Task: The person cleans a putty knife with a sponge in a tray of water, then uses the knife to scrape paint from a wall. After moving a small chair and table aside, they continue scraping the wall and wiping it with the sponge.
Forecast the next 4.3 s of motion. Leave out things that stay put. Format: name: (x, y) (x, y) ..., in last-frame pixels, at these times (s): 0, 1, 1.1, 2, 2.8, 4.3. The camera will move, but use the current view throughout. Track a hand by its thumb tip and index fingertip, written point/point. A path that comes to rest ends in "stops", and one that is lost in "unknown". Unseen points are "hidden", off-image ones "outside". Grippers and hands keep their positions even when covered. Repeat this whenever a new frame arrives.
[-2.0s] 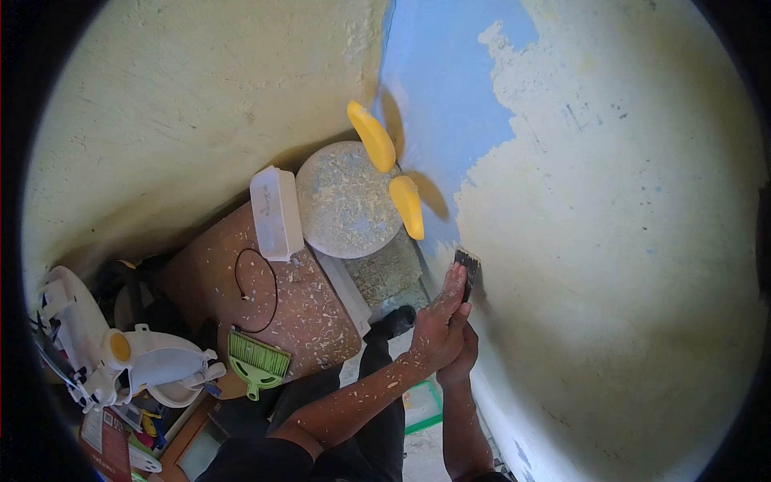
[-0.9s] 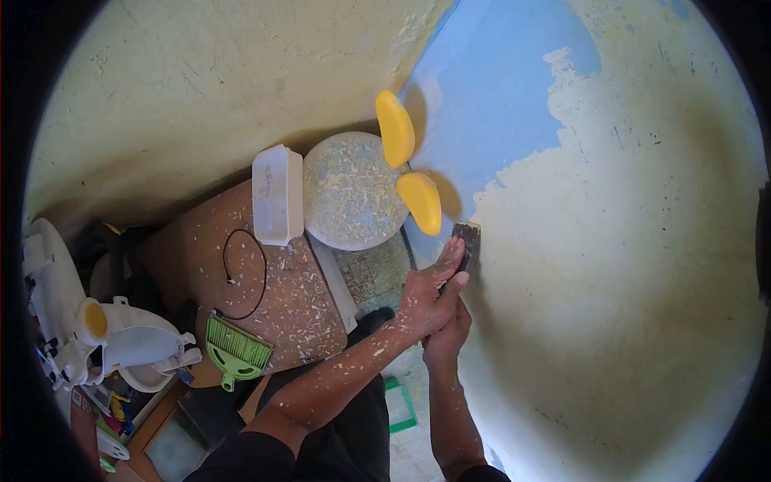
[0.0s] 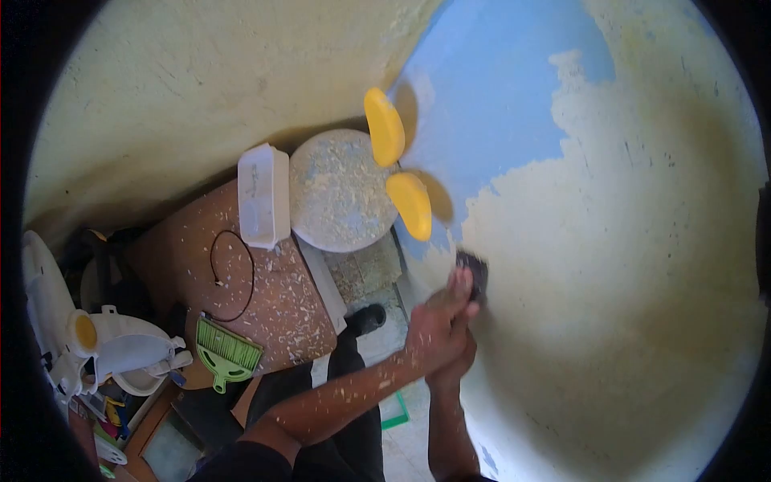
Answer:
putty knife with wooden handle: (473, 278) (463, 261) (459, 249) (471, 252) (456, 232) (481, 277)
left hand: (468, 306)/(466, 271) (461, 289)/(457, 255) (454, 280)/(449, 247) (467, 283)/(463, 246) (454, 264)/(445, 232) (475, 308)/(471, 264)
right hand: (464, 313)/(450, 299) (461, 306)/(441, 301) (450, 298)/(428, 299) (448, 294)/(436, 281) (438, 292)/(424, 282) (438, 322)/(439, 307)

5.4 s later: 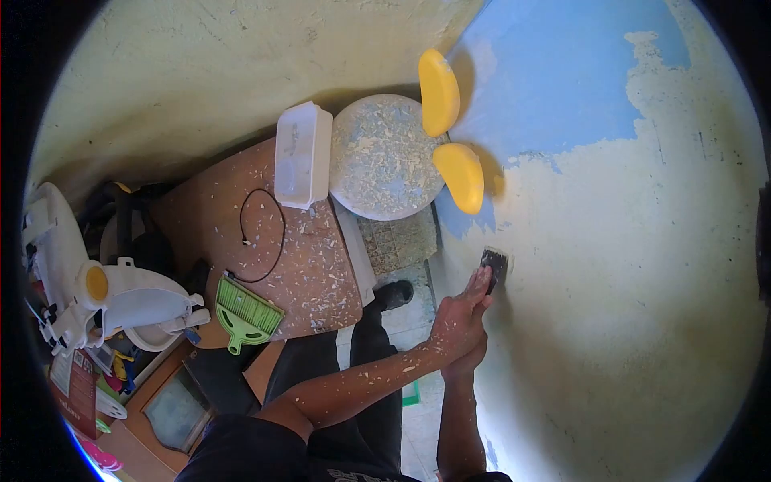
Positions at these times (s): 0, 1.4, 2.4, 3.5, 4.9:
putty knife with wooden handle: (493, 271) (498, 272) (495, 265) (456, 286) (468, 293)
left hand: (486, 296)/(487, 264) (493, 301)/(493, 263) (494, 290)/(488, 263) (458, 289)/(465, 288) (470, 314)/(475, 296)
right hand: (482, 315)/(465, 292) (471, 329)/(462, 310) (468, 326)/(457, 319) (414, 426)/(419, 413) (454, 336)/(475, 319)

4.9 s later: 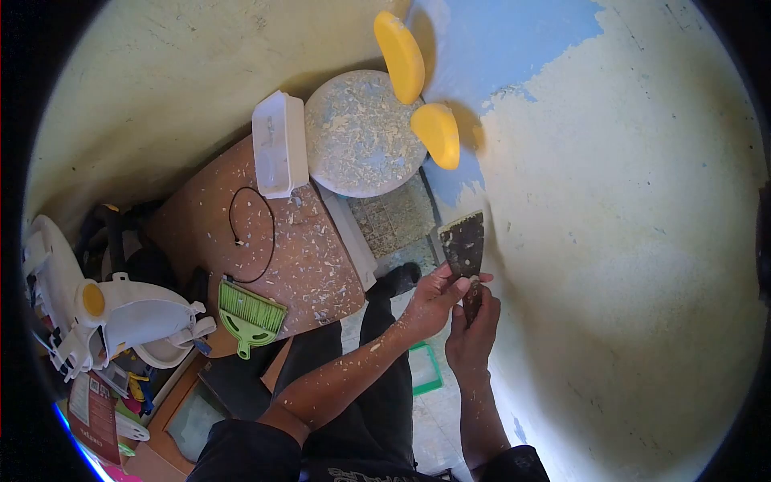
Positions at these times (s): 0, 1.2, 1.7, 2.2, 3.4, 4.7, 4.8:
putty knife with wooden handle: (466, 259) (483, 239) (492, 220) (496, 225) (494, 216) (476, 175) (488, 203)
left hand: (470, 280)/(474, 261) (480, 271)/(475, 232) (490, 256)/(481, 216) (491, 261)/(484, 218) (485, 242)/(479, 195) (476, 212)/(466, 171) (484, 232)/(478, 183)
right hand: (457, 308)/(478, 287) (470, 287)/(464, 265) (482, 276)/(472, 257) (475, 274)/(472, 257) (468, 263)/(466, 249) (452, 238)/(455, 223) (454, 253)/(460, 240)

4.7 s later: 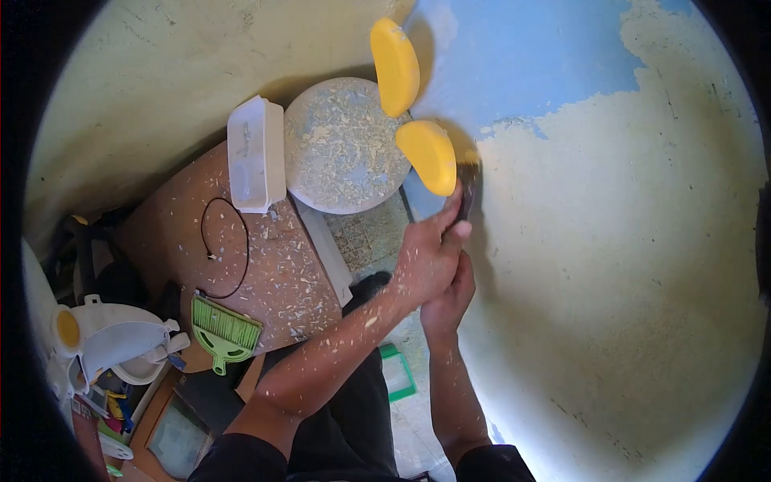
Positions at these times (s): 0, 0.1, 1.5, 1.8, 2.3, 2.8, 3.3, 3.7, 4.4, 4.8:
putty knife with wooden handle: (465, 199) (477, 230) (468, 254) (469, 258) (458, 230) (474, 257) (462, 217) (453, 206) stops
left hand: (465, 237)/(455, 194) (472, 260)/(470, 210) (464, 287)/(459, 242) (467, 286)/(459, 247) (457, 257)/(447, 227) (468, 276)/(458, 243) (464, 245)/(451, 210) (456, 230)/(443, 202) (455, 229)/(449, 198) (461, 234)/(449, 202)
right hand: (439, 263)/(441, 246) (442, 280)/(447, 264) (462, 299)/(442, 292) (457, 308)/(438, 303) (443, 288)/(426, 293) (458, 303)/(441, 306) (458, 273)/(436, 277) (450, 256)/(429, 266) (451, 260)/(427, 257) (453, 261)/(434, 268)

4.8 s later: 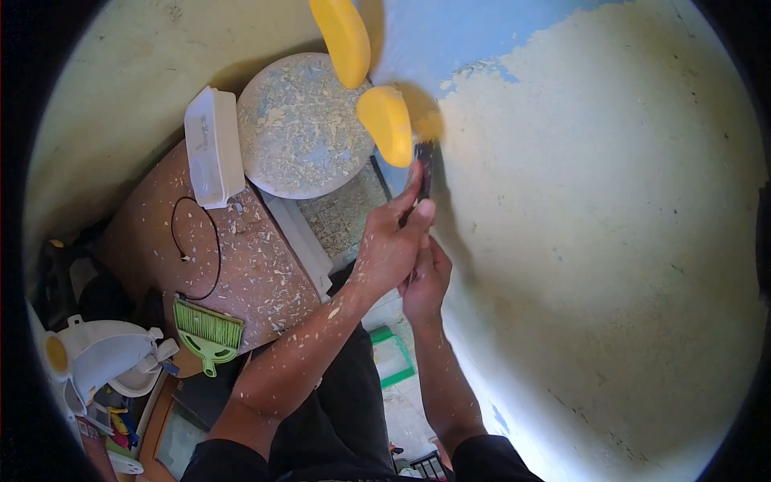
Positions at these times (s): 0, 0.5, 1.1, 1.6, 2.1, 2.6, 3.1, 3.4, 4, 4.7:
putty knife with wooden handle: (425, 177) (430, 184) (434, 207) (414, 186) (429, 209) (432, 196) (411, 178) (412, 176) (421, 211) (418, 204)
left hand: (431, 210)/(417, 174) (428, 201)/(419, 166) (435, 235)/(424, 199) (416, 206)/(407, 177) (426, 235)/(419, 198) (431, 220)/(419, 182) (414, 202)/(405, 165) (417, 202)/(407, 170) (422, 235)/(413, 209) (418, 229)/(409, 202)
right hand: (426, 241)/(406, 250) (431, 232)/(405, 244) (431, 264)/(410, 263) (414, 237)/(395, 239) (412, 256)/(402, 248) (432, 244)/(411, 253) (412, 225)/(390, 239) (416, 225)/(397, 229) (418, 256)/(399, 267) (415, 253)/(398, 267)

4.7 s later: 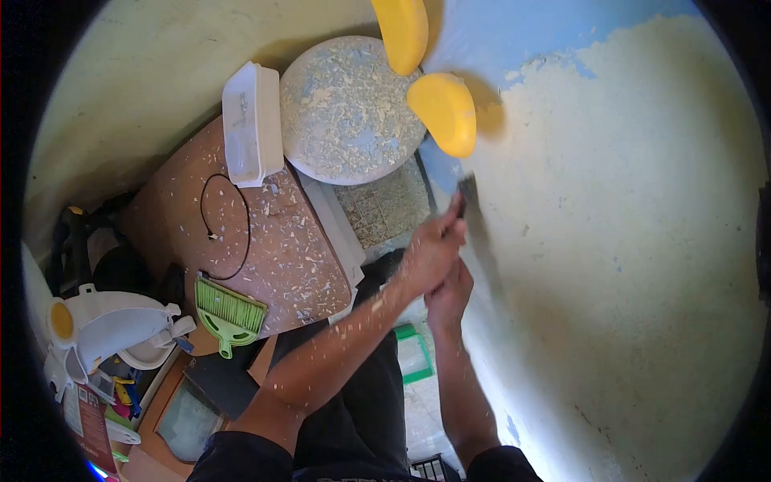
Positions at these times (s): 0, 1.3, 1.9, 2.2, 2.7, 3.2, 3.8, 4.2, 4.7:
putty knife with wooden handle: (465, 201) (474, 196) (466, 202) (453, 175) (465, 182) (457, 165) (463, 186) (477, 336) (455, 423)
left hand: (463, 227)/(455, 198) (473, 216)/(462, 195) (463, 224)/(454, 199) (457, 202)/(450, 181) (467, 195)/(459, 167) (461, 178)/(454, 156) (464, 200)/(459, 175) (439, 311)/(428, 259) (305, 463)/(279, 376)
right hand: (458, 252)/(438, 264) (472, 245)/(452, 254) (457, 253)/(439, 254) (450, 231)/(436, 245) (464, 227)/(444, 244) (458, 212)/(436, 223) (458, 228)/(433, 234) (471, 368)/(472, 374) (442, 428)/(435, 430)

